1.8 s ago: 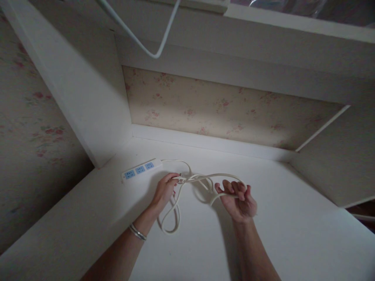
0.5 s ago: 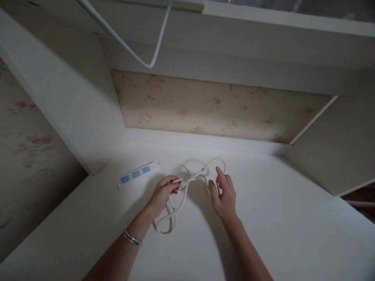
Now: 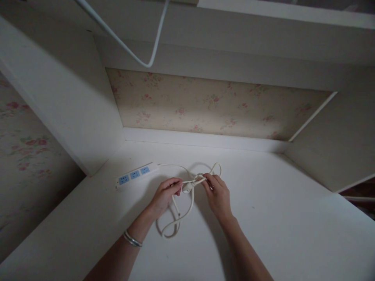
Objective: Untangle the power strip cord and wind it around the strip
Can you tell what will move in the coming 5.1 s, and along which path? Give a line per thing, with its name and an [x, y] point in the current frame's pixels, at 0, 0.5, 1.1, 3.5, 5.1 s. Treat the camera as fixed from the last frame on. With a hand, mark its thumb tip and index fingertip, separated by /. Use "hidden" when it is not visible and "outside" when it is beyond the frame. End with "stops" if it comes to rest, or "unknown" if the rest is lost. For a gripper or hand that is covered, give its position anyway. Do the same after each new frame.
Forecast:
left hand: [182, 184]/[185, 184] [178, 179]/[179, 182] [178, 180]/[178, 179] [151, 167]/[153, 173] [162, 185]/[172, 172]
right hand: [204, 181]/[202, 177] [233, 171]/[227, 176] [231, 173]/[234, 172] [256, 176]/[252, 179] unknown

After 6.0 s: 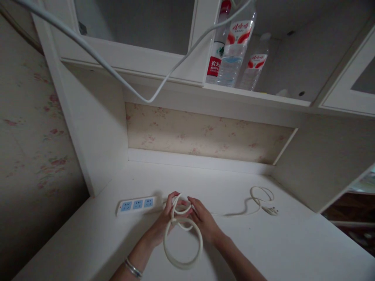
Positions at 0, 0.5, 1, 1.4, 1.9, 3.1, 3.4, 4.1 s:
white power strip with cord: [139, 205] [139, 205] [136, 203] [139, 200] [139, 203] [142, 214] [137, 209] [159, 215]
right hand: [191, 213]/[187, 201] [217, 206]/[207, 201] [278, 198]/[267, 191] [292, 193]/[285, 190] [276, 196]/[268, 192] [166, 245]/[165, 241] [184, 244]/[183, 248] [176, 262]/[182, 271]

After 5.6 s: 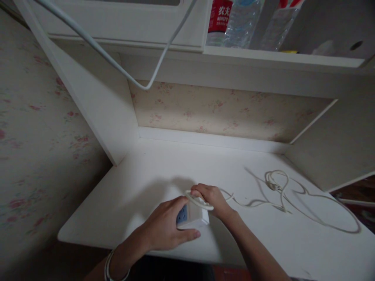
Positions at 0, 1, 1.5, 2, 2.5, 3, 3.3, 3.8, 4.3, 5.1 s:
white power strip with cord: [186, 216] [187, 212] [189, 220] [183, 197] [172, 183] [179, 202] [179, 204] [193, 227] [181, 211] [164, 171]
left hand: [196, 234]/[194, 204] [187, 210]/[189, 201] [193, 235]/[197, 208] [193, 217]/[191, 185] [177, 187]/[172, 171] [184, 213]/[185, 199] [187, 215]/[188, 202] [201, 251]/[200, 220] [191, 239]/[186, 206] [171, 174]/[169, 169]
right hand: [192, 192]/[191, 194] [188, 204]/[196, 208] [198, 178]/[194, 197] unknown

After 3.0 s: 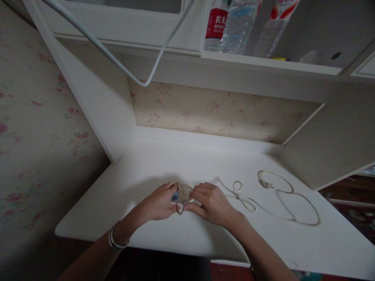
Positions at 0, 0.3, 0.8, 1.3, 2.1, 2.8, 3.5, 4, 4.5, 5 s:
white power strip with cord: [176, 197] [177, 199] [190, 220] [178, 205] [163, 168] [162, 179] [162, 178] [162, 171] [168, 178] [163, 174]
left hand: [181, 207]/[182, 195] [184, 209]/[185, 197] [196, 241]/[196, 214] [187, 229]/[183, 200] [169, 170]/[168, 166] [168, 182]/[168, 182] [169, 182]/[166, 180] [169, 176]/[166, 169] [176, 185]/[172, 170] [168, 183]/[166, 164]
right hand: [186, 210]/[192, 203] [189, 198]/[195, 195] [190, 183]/[193, 193] [195, 185]/[199, 198] [202, 195]/[202, 183] [205, 185]/[205, 190] [201, 196]/[203, 198] [195, 211]/[193, 214] [177, 207]/[170, 205] [184, 217]/[168, 220]

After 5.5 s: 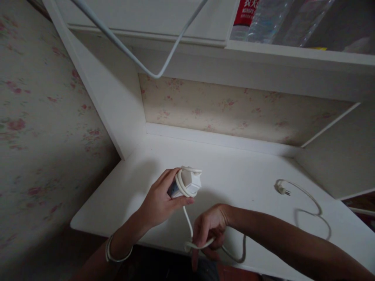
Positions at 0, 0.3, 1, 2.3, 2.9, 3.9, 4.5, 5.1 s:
white power strip with cord: [181, 183] [177, 179] [162, 171] [185, 190] [206, 231] [194, 201] [192, 194] [198, 214]
left hand: [191, 197]/[184, 171] [186, 186]/[175, 164] [167, 178]/[162, 168] [191, 201]/[188, 179] [217, 274]/[212, 217] [189, 208]/[199, 184] [188, 201]/[194, 181] [196, 212]/[196, 206]
right hand: [198, 247]/[196, 253] [184, 221]/[185, 224] [217, 195]/[211, 190] [208, 193]/[210, 193] [202, 178]/[210, 189] [200, 195]/[202, 203] [199, 222]/[204, 229] [199, 211]/[209, 215]

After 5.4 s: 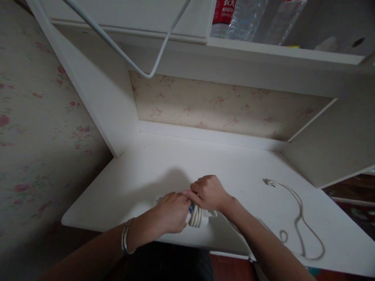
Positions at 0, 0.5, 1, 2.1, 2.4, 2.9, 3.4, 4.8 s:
white power strip with cord: [192, 213] [196, 220] [192, 232] [183, 182] [176, 173] [186, 198] [201, 229] [194, 206]
left hand: [184, 214]/[189, 209] [191, 231]/[203, 213] [183, 247]/[195, 225] [179, 192]/[184, 174] [171, 181]/[175, 164] [183, 207]/[189, 188] [198, 245]/[199, 216] [192, 212]/[192, 199]
right hand: [186, 193]/[198, 197] [193, 175]/[192, 196] [188, 186]/[192, 204] [186, 191]/[187, 203] [192, 206]/[195, 203] [196, 179]/[207, 188] [194, 171]/[207, 184] [192, 188]/[202, 197]

